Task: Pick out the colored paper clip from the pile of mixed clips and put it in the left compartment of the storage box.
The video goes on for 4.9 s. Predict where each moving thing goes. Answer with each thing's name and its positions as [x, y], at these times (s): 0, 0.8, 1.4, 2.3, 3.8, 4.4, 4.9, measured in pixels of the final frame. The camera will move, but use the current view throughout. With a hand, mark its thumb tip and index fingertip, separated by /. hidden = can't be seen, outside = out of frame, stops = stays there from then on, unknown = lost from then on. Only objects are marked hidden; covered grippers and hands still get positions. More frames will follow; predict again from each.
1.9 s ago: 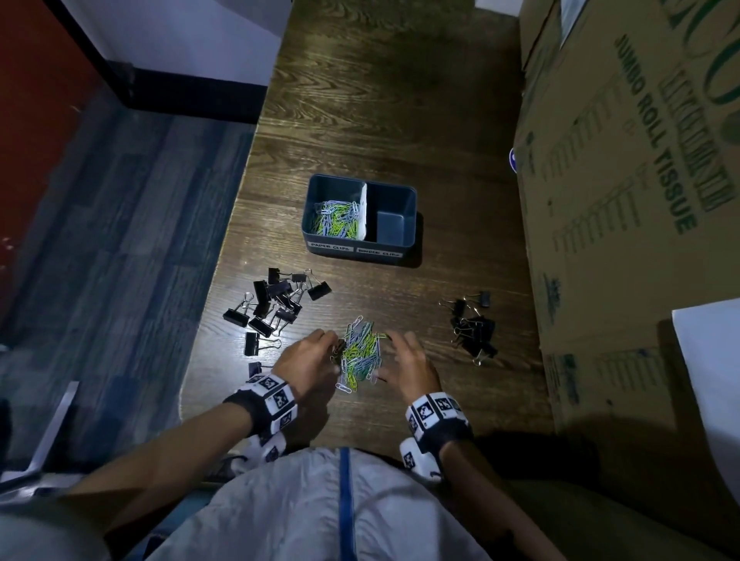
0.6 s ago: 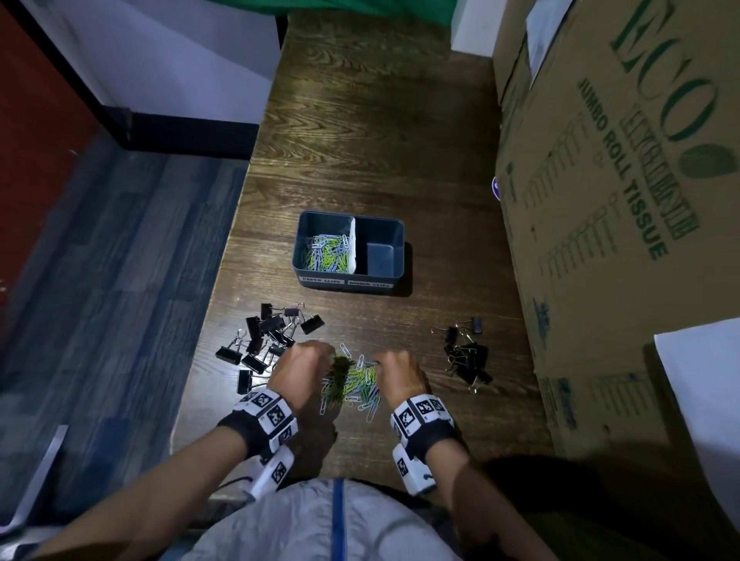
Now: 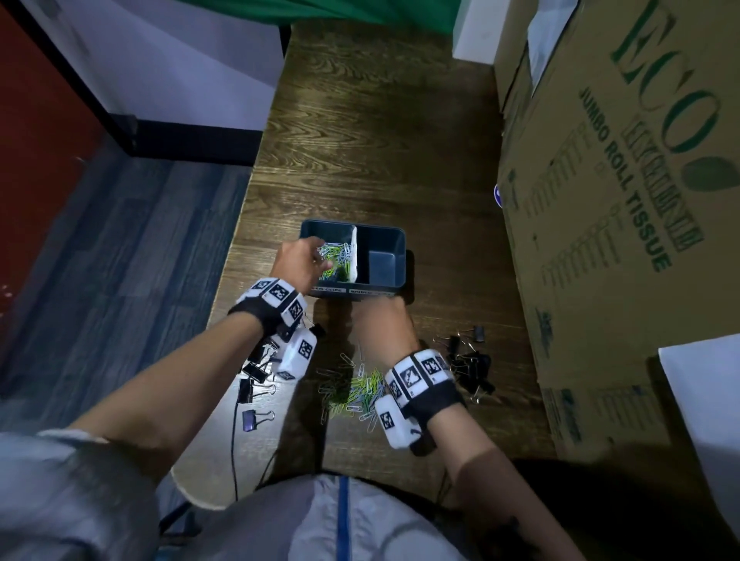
left hand: [331, 262]/[323, 246] [333, 434]/[342, 377] [330, 413]/[340, 397] [331, 264]/[328, 246] [340, 396]/[341, 369] [340, 405]/[346, 387] [331, 361]/[334, 358]
right hand: [356, 320]/[351, 318] [371, 420]/[350, 363] [370, 399]/[356, 396] [359, 345]/[358, 340] [360, 407]/[365, 371] [358, 405]/[357, 377] [376, 385]/[370, 380]

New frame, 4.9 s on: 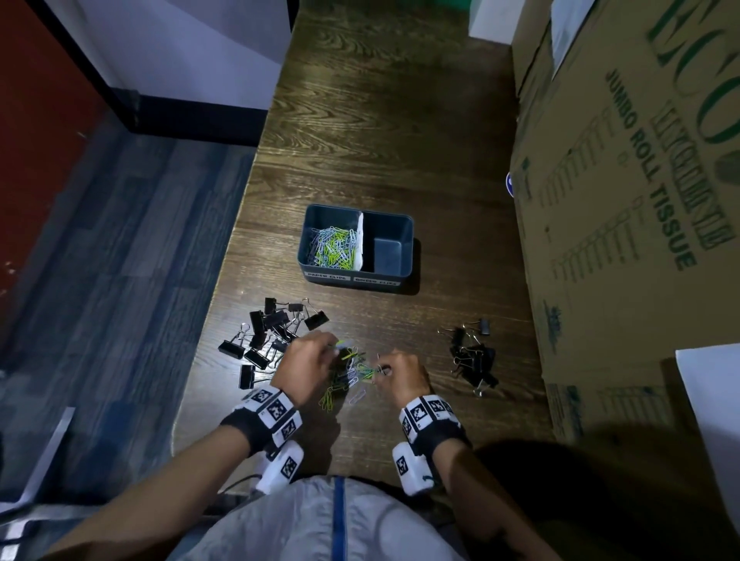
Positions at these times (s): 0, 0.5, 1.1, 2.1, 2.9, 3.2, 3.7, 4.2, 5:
left hand: [333, 350]/[337, 347] [339, 241]/[328, 233] [333, 394]/[322, 361] [344, 400]/[347, 368] [334, 381]/[339, 370] [333, 365]/[331, 367] [334, 251]/[333, 250] [324, 333]/[331, 319] [339, 405]/[345, 367]
right hand: [379, 375]/[373, 369] [370, 344]/[365, 347] [327, 247]/[332, 236] [361, 401]/[366, 356] [359, 378]/[352, 364] [361, 375]/[357, 361] [373, 353]/[371, 344] [343, 243]/[345, 234] [377, 392]/[370, 363]

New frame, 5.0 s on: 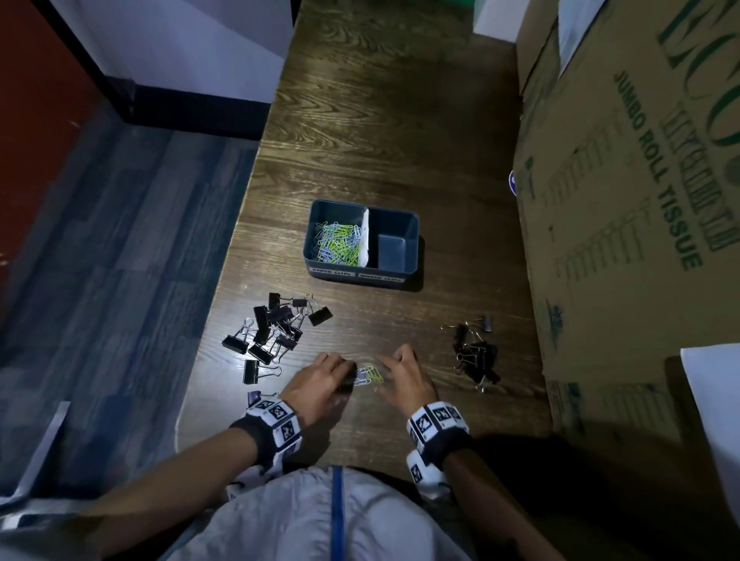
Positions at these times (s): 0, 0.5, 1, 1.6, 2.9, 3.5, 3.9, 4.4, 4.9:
bunch of colored paper clips: [368, 376] [357, 377] [360, 374] [360, 367] [353, 369] [354, 371] [348, 376] hidden hidden
left hand: [343, 400]/[349, 363] [336, 389]/[341, 374] [341, 396]/[349, 371] [337, 367]/[343, 369] [326, 387]/[344, 353] [335, 376]/[335, 372] [339, 391]/[341, 369] [337, 375]/[338, 371] [336, 381]/[342, 368]
right hand: [381, 388]/[373, 359] [377, 381]/[362, 369] [363, 385]/[354, 365] [371, 372]/[368, 375] [346, 251]/[347, 237] [377, 395]/[369, 373] [356, 379]/[355, 374] [361, 371]/[360, 370] [365, 373]/[359, 374]

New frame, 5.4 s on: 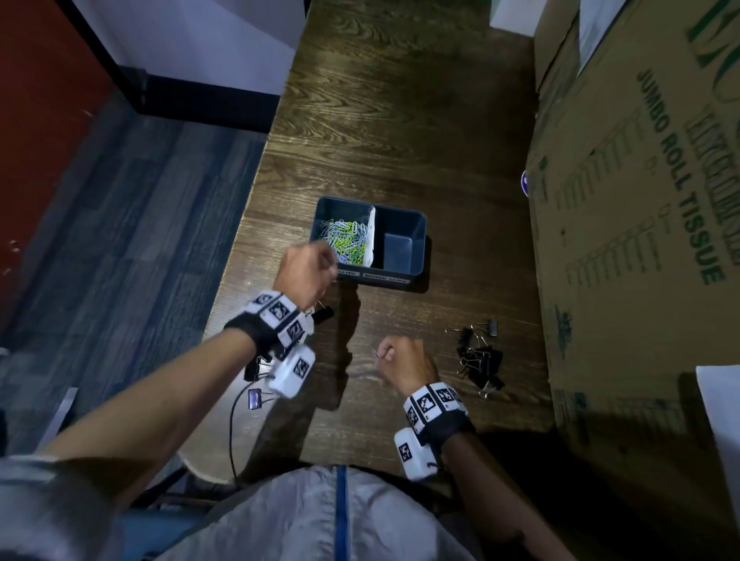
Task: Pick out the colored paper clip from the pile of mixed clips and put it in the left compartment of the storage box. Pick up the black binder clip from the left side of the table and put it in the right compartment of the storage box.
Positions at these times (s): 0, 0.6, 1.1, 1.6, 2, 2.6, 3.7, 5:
bunch of black binder clips: [261, 363] [261, 363] [261, 363] [261, 363] [273, 341] [290, 311] [330, 349] [344, 341]
small bunch of black binder clips: [480, 361] [480, 361] [471, 336] [457, 345] [407, 345] [413, 350] [414, 347] [389, 351]
left hand: [333, 270]/[335, 265] [335, 312]/[333, 306] [336, 317]/[339, 307] [362, 326]/[345, 311] [361, 252]/[359, 251] [311, 318]/[285, 284] [294, 406]/[311, 334] [337, 393]/[339, 361]
right hand: [382, 358]/[377, 362] [352, 222]/[357, 218] [462, 326]/[473, 312] [428, 351]/[455, 330] [392, 346]/[405, 322] [433, 325]/[460, 303] [401, 370]/[442, 342] [382, 401]/[401, 336]

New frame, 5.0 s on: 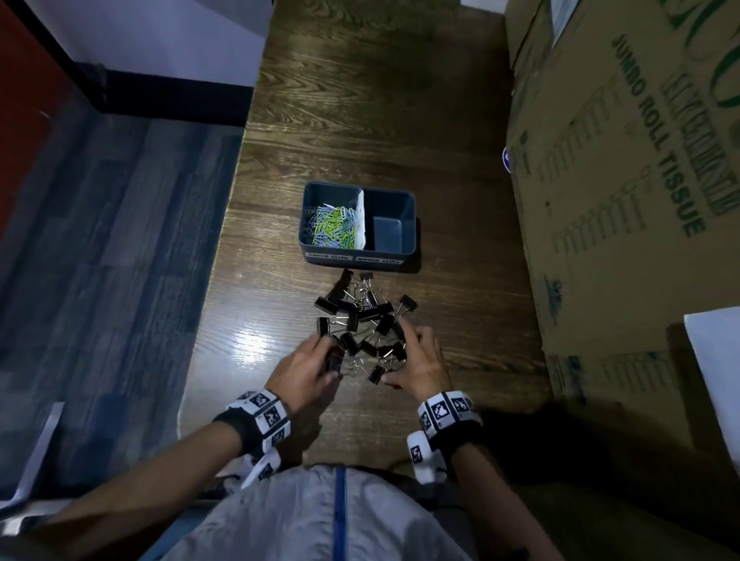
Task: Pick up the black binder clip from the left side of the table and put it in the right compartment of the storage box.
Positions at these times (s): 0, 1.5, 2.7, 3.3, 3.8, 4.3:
bunch of black binder clips: [343, 324] [360, 336] [376, 340] [374, 335] [379, 334] [373, 337]
small bunch of black binder clips: [387, 333] [376, 345] hidden hidden hidden hidden
left hand: [340, 377]/[339, 345] [346, 375]/[349, 307] [378, 277]/[378, 262] [375, 326]/[365, 279] [368, 344]/[388, 299] [358, 317]/[360, 308]
right hand: [384, 382]/[398, 317] [361, 349]/[363, 303] [391, 324]/[397, 302] [405, 236]/[416, 220] [396, 364]/[395, 313] [400, 336]/[392, 322]

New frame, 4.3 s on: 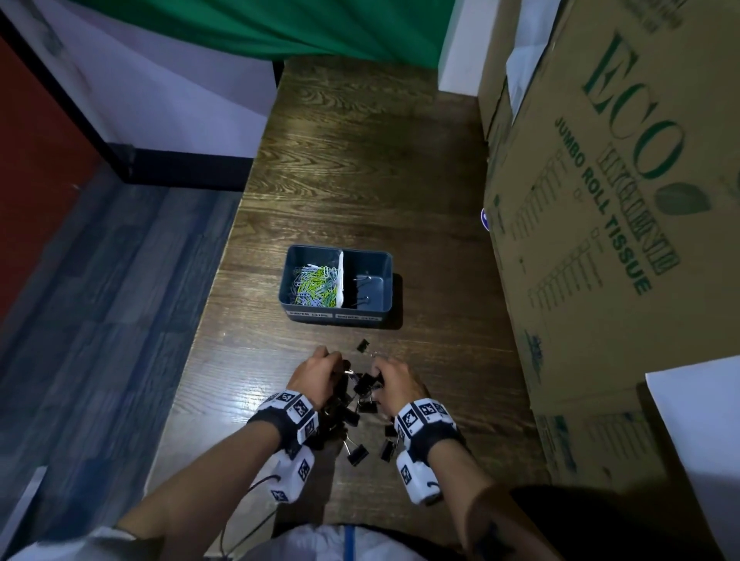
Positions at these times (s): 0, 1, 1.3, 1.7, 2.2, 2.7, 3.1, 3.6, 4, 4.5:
bunch of black binder clips: [350, 396] [355, 392] [349, 401] [349, 402] [354, 396] [361, 385] [364, 385] [364, 388] [363, 393] [365, 398]
left hand: [337, 374]/[339, 366] [347, 322]/[354, 320] [320, 430]/[314, 374] [327, 436]/[326, 385] [333, 424]/[342, 390] [341, 393]/[341, 360] [368, 303]/[359, 288] [350, 411]/[351, 352] [346, 392]/[344, 365] [349, 351]/[353, 343]
right hand: [379, 395]/[371, 379] [380, 285]/[383, 275] [378, 353]/[384, 330] [384, 437]/[394, 379] [377, 430]/[382, 393] [396, 391]/[393, 392] [397, 305]/[392, 305] [385, 416]/[385, 361] [380, 411]/[372, 378] [384, 395]/[386, 395]

